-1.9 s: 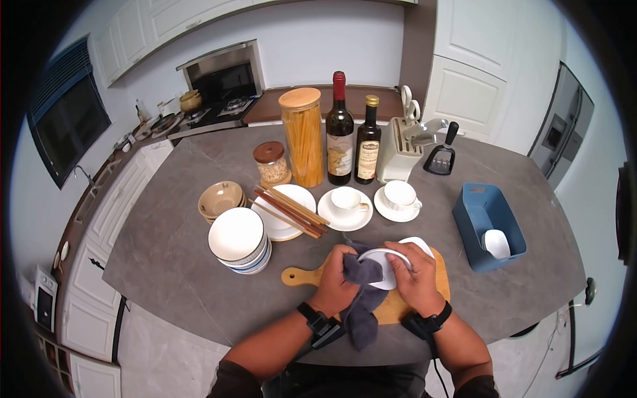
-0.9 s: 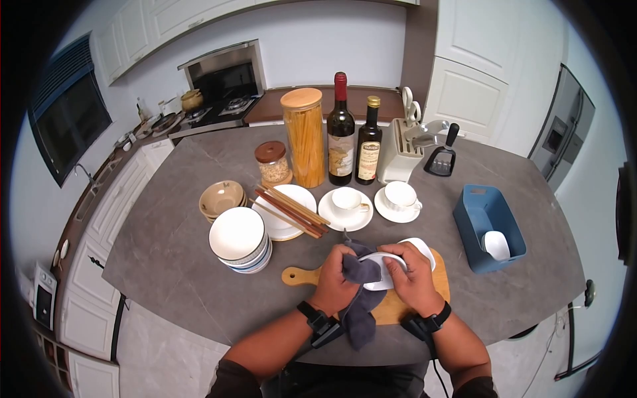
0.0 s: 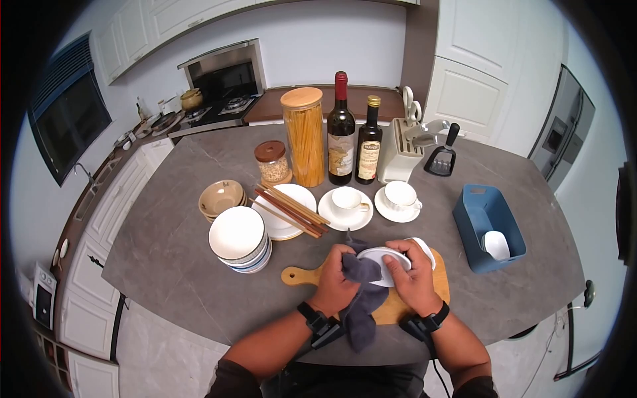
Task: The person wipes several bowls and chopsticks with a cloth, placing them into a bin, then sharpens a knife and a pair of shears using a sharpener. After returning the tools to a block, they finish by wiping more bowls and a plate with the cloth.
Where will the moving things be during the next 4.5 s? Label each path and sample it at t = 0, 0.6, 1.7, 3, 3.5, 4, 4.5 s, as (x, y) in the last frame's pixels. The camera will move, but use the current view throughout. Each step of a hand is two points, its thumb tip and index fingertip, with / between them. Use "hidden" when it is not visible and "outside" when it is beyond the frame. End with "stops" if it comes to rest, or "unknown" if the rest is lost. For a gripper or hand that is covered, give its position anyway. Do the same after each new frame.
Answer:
dark gray cloth: (360, 295) (362, 297) (355, 297) (369, 302) (363, 301) (363, 307) (367, 297)
small white square bowl: (383, 267) (380, 271) (374, 277) (378, 265) (376, 270) (388, 281) (483, 219)
left hand: (365, 271)/(355, 256) (375, 276)/(361, 256) (366, 268)/(354, 258) (370, 274)/(370, 257) (365, 272)/(360, 261) stops
right hand: (390, 257)/(391, 248) (388, 262)/(384, 248) (377, 277)/(372, 255) (395, 262)/(391, 243) (390, 266)/(383, 249) (396, 268)/(394, 258) (496, 210)/(499, 203)

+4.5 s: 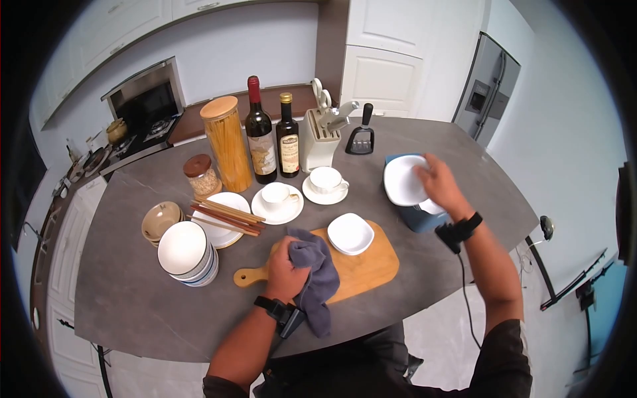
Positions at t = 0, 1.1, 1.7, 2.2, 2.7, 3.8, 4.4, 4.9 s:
small white square bowl: (406, 180) (431, 202) stops
small white square bowl: (350, 233) (350, 233) (348, 233) (349, 224) (312, 243) (319, 248) stops
left hand: (310, 255)/(302, 246) (310, 253)/(302, 245) (311, 254)/(302, 245) (308, 252)/(299, 241) (310, 256)/(290, 225) (309, 251)/(300, 229) stops
right hand: (417, 169)/(419, 163) (443, 194)/(440, 190) (357, 225)/(365, 217) (361, 211)/(365, 207) (320, 231)/(326, 222) (331, 241)/(321, 224) stops

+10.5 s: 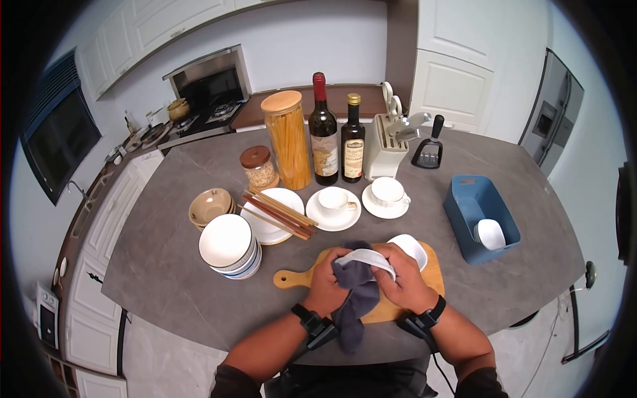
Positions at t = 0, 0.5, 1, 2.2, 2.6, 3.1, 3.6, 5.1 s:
small white square bowl: (367, 265) (432, 217) (491, 222) (488, 233) stops
small white square bowl: (408, 253) (408, 253) (408, 253) (408, 253) (408, 253) (377, 267) (377, 269) (371, 279)
left hand: (360, 270)/(354, 255) (350, 263)/(347, 252) (351, 262)/(348, 252) (351, 262)/(347, 253) (353, 262)/(348, 252) (360, 271)/(349, 245) (356, 272)/(346, 242) (360, 268)/(356, 251)
right hand: (375, 269)/(374, 256) (445, 214)/(443, 205) (504, 221)/(503, 216) (495, 210)/(498, 205) (420, 251)/(433, 242) (383, 260)/(387, 253) (371, 262)/(369, 255) (374, 270)/(371, 260)

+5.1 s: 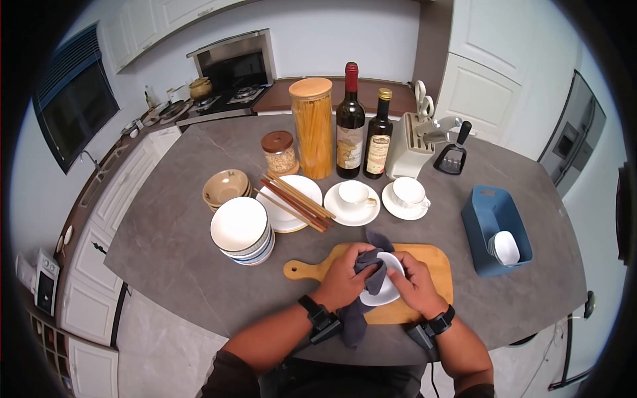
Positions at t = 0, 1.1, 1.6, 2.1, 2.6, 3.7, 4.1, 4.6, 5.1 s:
small white square bowl: (381, 279) (386, 275) (386, 276) (387, 278) (388, 271) stops

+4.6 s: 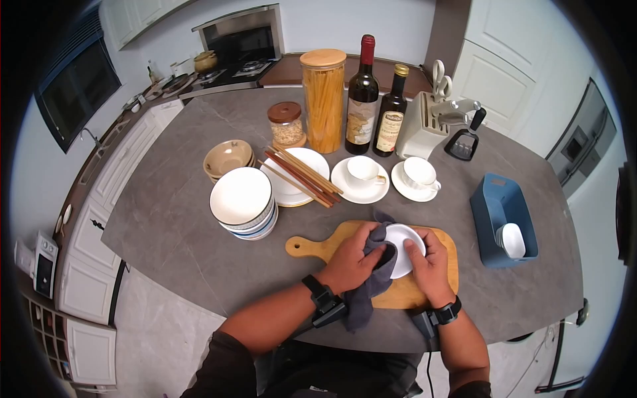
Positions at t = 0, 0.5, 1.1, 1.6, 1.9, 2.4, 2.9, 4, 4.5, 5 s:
small white square bowl: (400, 251) (399, 250) (399, 249) (400, 251) (399, 247) (398, 249) (400, 249) (523, 202) (516, 236) (509, 239)
right hand: (408, 247)/(406, 234) (406, 250)/(404, 235) (405, 248)/(404, 235) (404, 246)/(404, 236) (404, 247)/(404, 233) (403, 252)/(403, 237) (401, 253)/(405, 236) (536, 200)/(537, 194) (527, 230)/(524, 220) (503, 227)/(511, 222)

